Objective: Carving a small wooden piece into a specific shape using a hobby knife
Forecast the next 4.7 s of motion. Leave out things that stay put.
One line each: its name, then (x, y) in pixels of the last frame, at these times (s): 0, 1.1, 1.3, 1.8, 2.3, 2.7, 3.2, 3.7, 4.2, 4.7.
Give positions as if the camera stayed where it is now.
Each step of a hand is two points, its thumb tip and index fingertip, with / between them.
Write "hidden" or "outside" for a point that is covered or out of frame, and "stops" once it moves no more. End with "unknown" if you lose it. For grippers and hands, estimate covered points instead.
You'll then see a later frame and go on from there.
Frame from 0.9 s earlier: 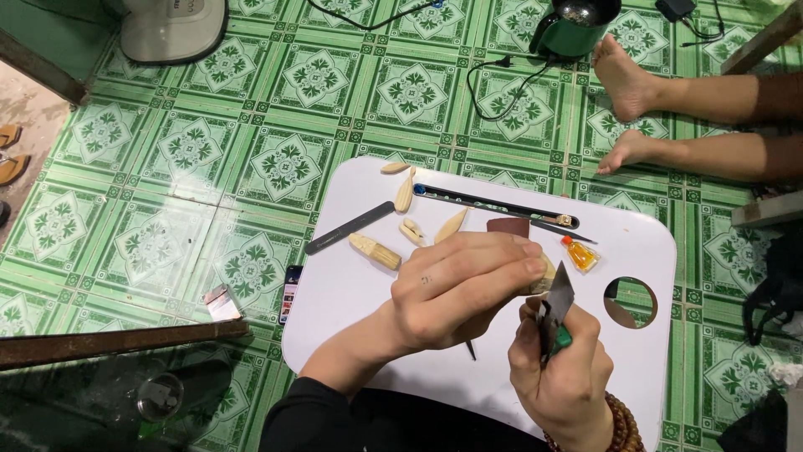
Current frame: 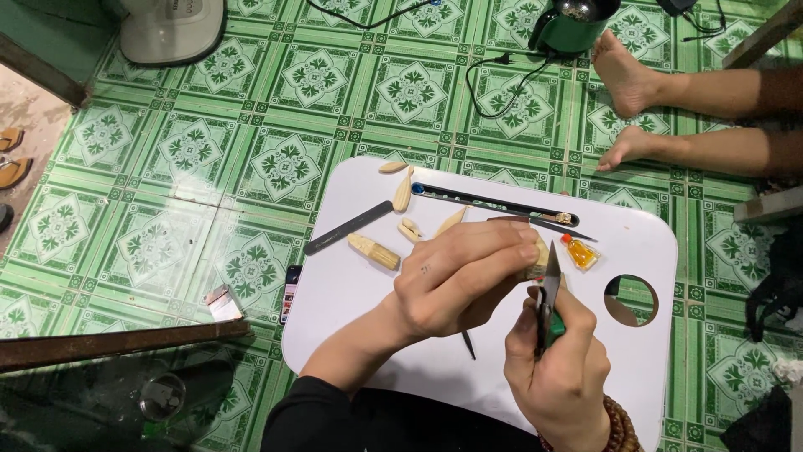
green-handled hobby knife: (548, 299) (561, 301) (566, 300) (566, 293) (548, 293) (556, 295) (566, 298) (573, 294) (563, 298) (550, 301)
small pale wooden carving block: (537, 257) (543, 259) (545, 262) (538, 258) (517, 259) (523, 260) (537, 260) (543, 261) (537, 262) (522, 261)
left hand: (522, 267)/(529, 248) (519, 274)/(535, 258) (521, 279)/(537, 259) (503, 271)/(529, 249) (506, 267)/(505, 241) (489, 268)/(515, 248) (511, 273)/(531, 256) (516, 274)/(538, 260) (508, 276)/(530, 259) (501, 267)/(511, 249)
right hand: (528, 317)/(553, 287) (538, 318)/(567, 295) (541, 318)/(570, 294) (539, 311)/(567, 288) (525, 312)/(551, 286) (530, 318)/(552, 290) (542, 321)/(562, 296) (549, 322)/(568, 299) (541, 322)/(558, 299) (530, 324)/(546, 298)

